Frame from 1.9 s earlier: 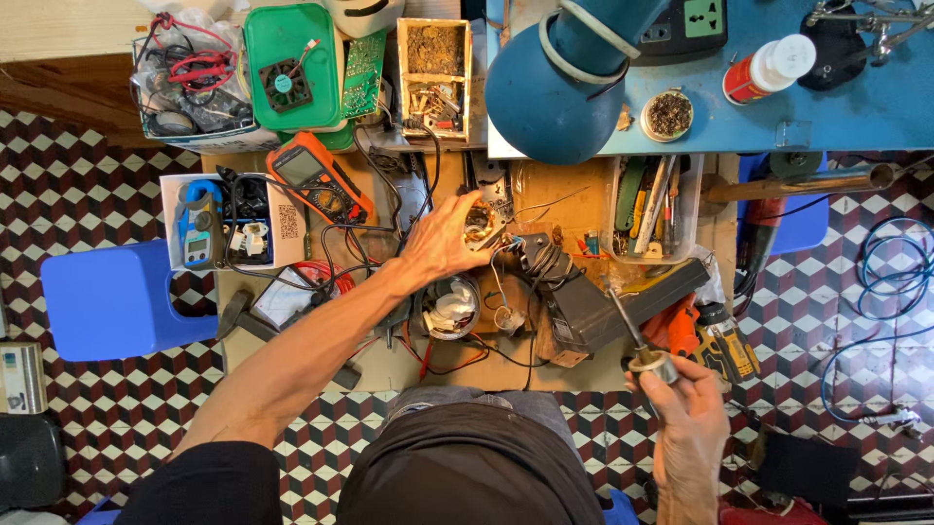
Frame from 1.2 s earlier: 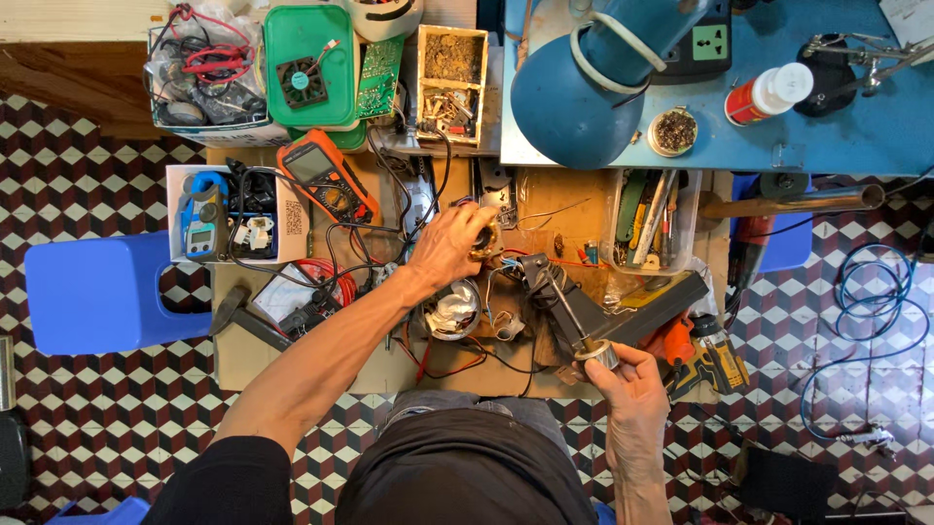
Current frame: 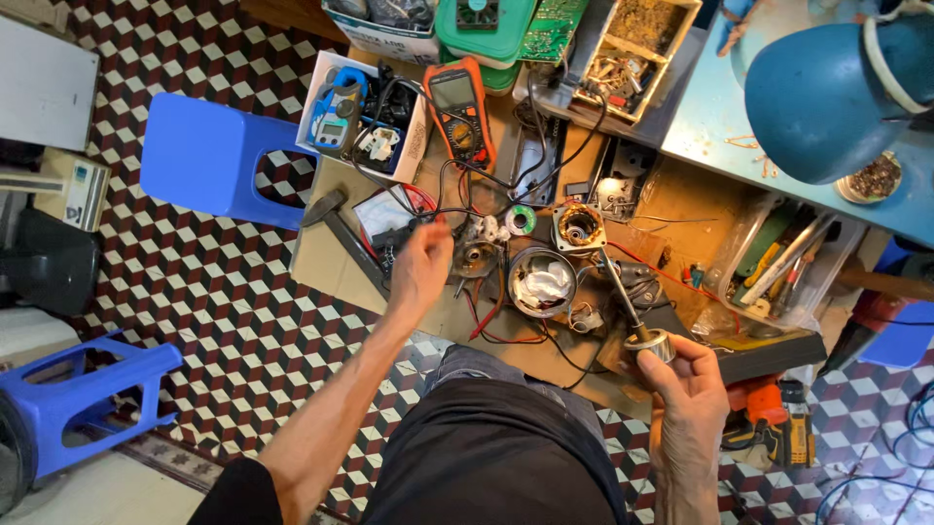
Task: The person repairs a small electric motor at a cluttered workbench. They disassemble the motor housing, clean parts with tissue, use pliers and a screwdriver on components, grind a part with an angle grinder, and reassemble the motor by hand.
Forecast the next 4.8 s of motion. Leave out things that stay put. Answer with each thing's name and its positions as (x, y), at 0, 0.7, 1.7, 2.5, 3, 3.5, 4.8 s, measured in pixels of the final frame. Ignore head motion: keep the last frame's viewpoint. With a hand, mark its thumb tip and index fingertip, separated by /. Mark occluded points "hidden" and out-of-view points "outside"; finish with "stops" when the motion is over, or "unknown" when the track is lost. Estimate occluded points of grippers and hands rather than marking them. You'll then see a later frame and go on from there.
motor rotor with steel shaft: (647, 343) (601, 357) (728, 316) (681, 278) (665, 275) (670, 269) (690, 299)
metal motor end cap with bearing: (474, 258) (448, 254) (615, 186) (620, 196) (620, 200) (628, 207) (674, 256)
left hand: (453, 237)/(446, 225) (434, 255)/(429, 249) (567, 148)/(611, 171) (603, 173)/(595, 168) (586, 173)/(587, 158) (612, 175)/(631, 186) (682, 276)/(672, 240)
right hand: (648, 358)/(667, 339) (604, 373)/(616, 347) (721, 331)/(752, 314) (662, 293)/(706, 279) (649, 291)/(684, 277) (657, 278)/(681, 271) (693, 309)/(700, 288)

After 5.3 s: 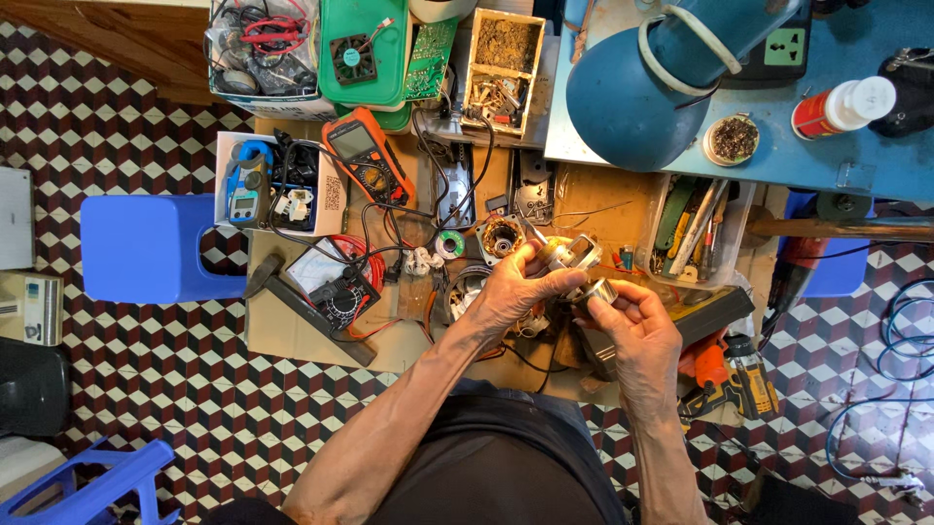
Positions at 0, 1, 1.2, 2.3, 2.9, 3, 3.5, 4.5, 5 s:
motor rotor with steel shaft: (598, 293) (597, 298) (599, 298) (597, 298) (598, 298) (594, 297) (600, 302) (699, 242) (690, 244)
metal motor end cap with bearing: (569, 258) (571, 260) (571, 260) (571, 260) (571, 259) (568, 260) (559, 252) (493, 215) (518, 205)
left hand: (572, 279)/(570, 244) (575, 280)/(572, 250) (576, 279)/(573, 250) (577, 279)/(571, 253) (576, 278)/(570, 250) (574, 280)/(567, 252) (564, 262)/(560, 244) (451, 191)/(512, 202) (468, 180)/(536, 190)
right hand: (599, 305)/(605, 283) (600, 309)/(607, 287) (601, 309)/(607, 287) (597, 312)/(608, 286) (598, 311)/(606, 287) (595, 310)/(603, 288) (596, 314)/(617, 289) (687, 237)/(714, 241) (671, 242)/(707, 232)

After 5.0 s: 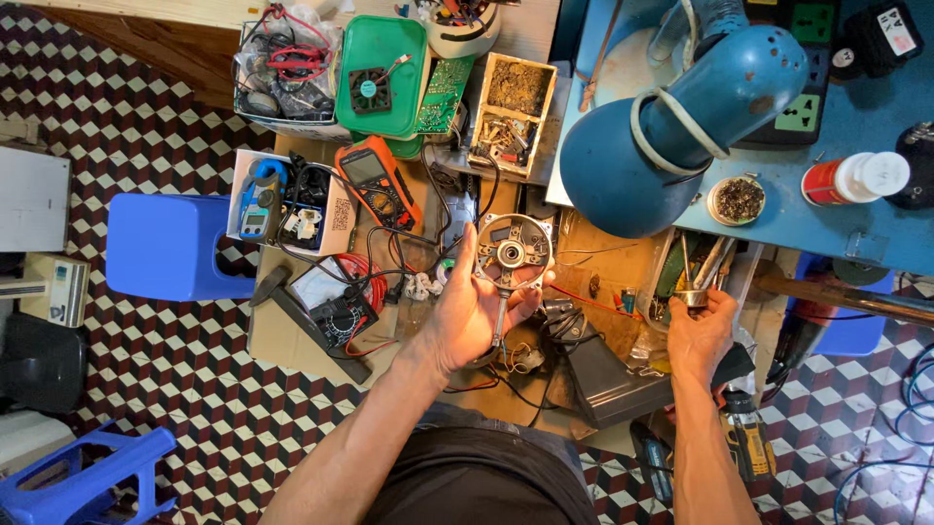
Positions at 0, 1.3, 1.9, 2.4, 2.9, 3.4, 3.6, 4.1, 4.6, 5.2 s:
metal motor end cap with bearing: (512, 252) (543, 251) (467, 241) (455, 279) (467, 337) (531, 366) (535, 372) (525, 372) (520, 385) (517, 359)
left hand: (464, 225)/(532, 237) (506, 224)/(553, 238) (431, 221)/(479, 232) (413, 256)/(460, 272) (432, 326)/(471, 316) (497, 367)/(529, 340) (499, 365)/(542, 350) (483, 364)/(543, 361) (481, 382)/(525, 368) (481, 344)/(526, 342)
right hand: (672, 292)/(710, 286) (614, 287)/(635, 269) (763, 390)/(787, 383) (719, 508)/(740, 501) (723, 437)/(745, 418) (800, 353)/(804, 336) (793, 363)/(793, 351) (755, 392)/(752, 376) (672, 372)/(672, 349) outside

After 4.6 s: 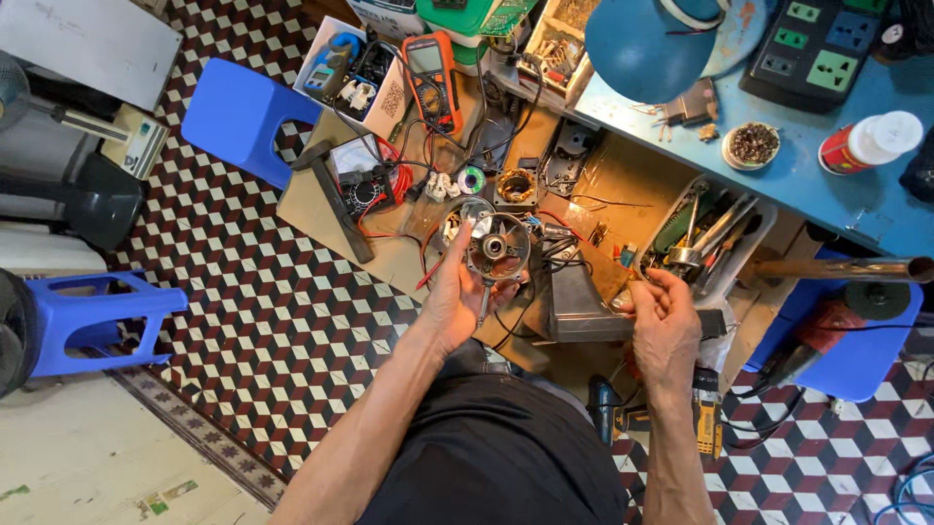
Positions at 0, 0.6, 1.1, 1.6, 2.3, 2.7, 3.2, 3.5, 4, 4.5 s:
metal motor end cap with bearing: (496, 246) (501, 228) (501, 190) (533, 184) (552, 186) (551, 192) (578, 242) (615, 257) (585, 271) hidden
red angle grinder: (826, 327) (826, 327) (826, 327) (826, 327) (826, 327) (826, 327) (826, 327) (826, 327) (839, 325) (826, 440)
left hand: (462, 225)/(506, 239) (474, 200)/(515, 221) (480, 161)/(516, 186) (508, 157)/(533, 169) (531, 162)/(560, 180) (532, 156)/(560, 186) (571, 200)/(590, 241) (603, 220)/(626, 250) (583, 226)/(591, 246) unknown
right hand: (639, 287)/(647, 273) (773, 411)/(657, 479) (497, 190)/(521, 178) (522, 192)/(538, 179) (543, 188)/(561, 183) (562, 221)/(601, 217) (600, 412)/(629, 425) (747, 452)/(763, 462) (810, 309)/(862, 335) (793, 427)/(830, 460)

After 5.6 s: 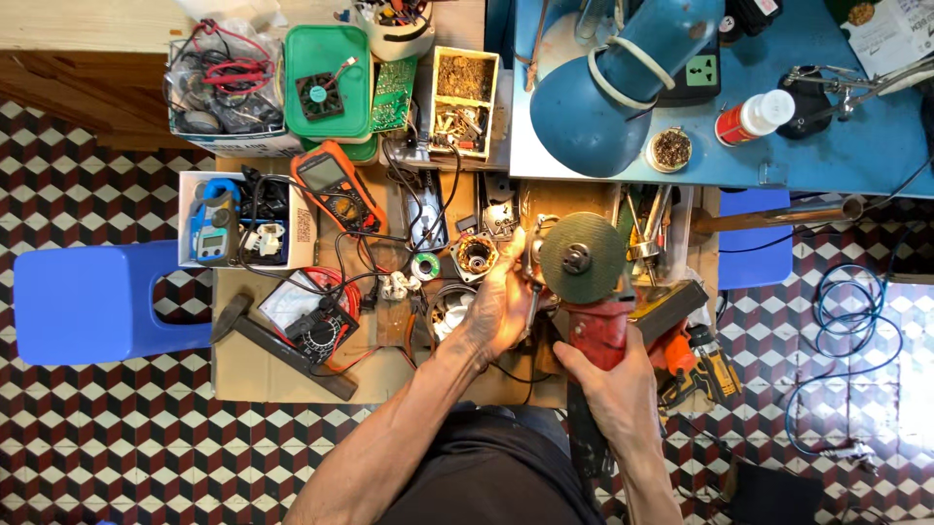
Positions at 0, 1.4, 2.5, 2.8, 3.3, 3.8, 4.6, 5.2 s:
metal motor end cap with bearing: (528, 270) (546, 256) (540, 255) (542, 256) (545, 259) (552, 266) (547, 266) (544, 269)
left hand: (515, 234)/(540, 240) (527, 235)/(549, 236) (521, 237)/(546, 235) (525, 237)/(545, 236) (527, 244)/(544, 241) (539, 256)/(547, 244) (531, 254)/(546, 246) (528, 251)/(550, 249)

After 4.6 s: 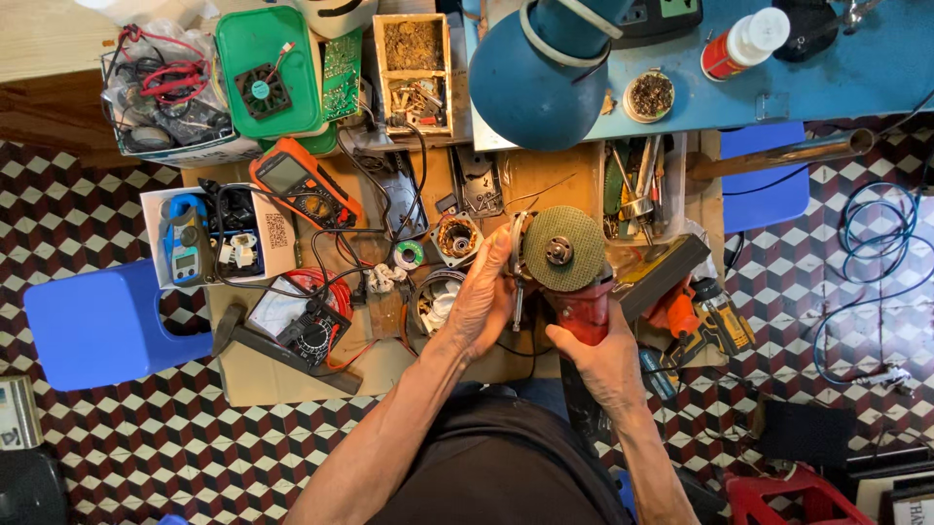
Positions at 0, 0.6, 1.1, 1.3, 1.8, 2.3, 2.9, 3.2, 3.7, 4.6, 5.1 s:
metal motor end cap with bearing: (521, 246) (520, 250) (521, 249) (515, 248) (522, 250) (522, 250) (434, 305) (441, 301) (447, 307) stops
red angle grinder: (581, 314) (581, 311) (583, 310) (580, 310) (585, 316) (585, 318) (627, 352) (619, 377) (613, 398) (591, 401) (586, 402)
left hand: (499, 238)/(520, 223) (498, 234)/(526, 226) (499, 233)/(526, 227) (493, 234)/(527, 226) (500, 236)/(530, 228) (501, 241)/(528, 234) (396, 282)/(438, 286) (412, 279)/(431, 289) (432, 310)/(415, 286) (461, 338)/(418, 282) (462, 339)/(418, 281)
right hand: (552, 330)/(582, 300) (554, 329)/(585, 302) (555, 329)/(580, 300) (552, 329)/(577, 302) (556, 329)/(577, 307) (555, 333)/(577, 310) (596, 358)/(612, 344) (591, 384)/(608, 369) (584, 407)/(602, 388) (561, 410)/(582, 388) (556, 413)/(577, 393)

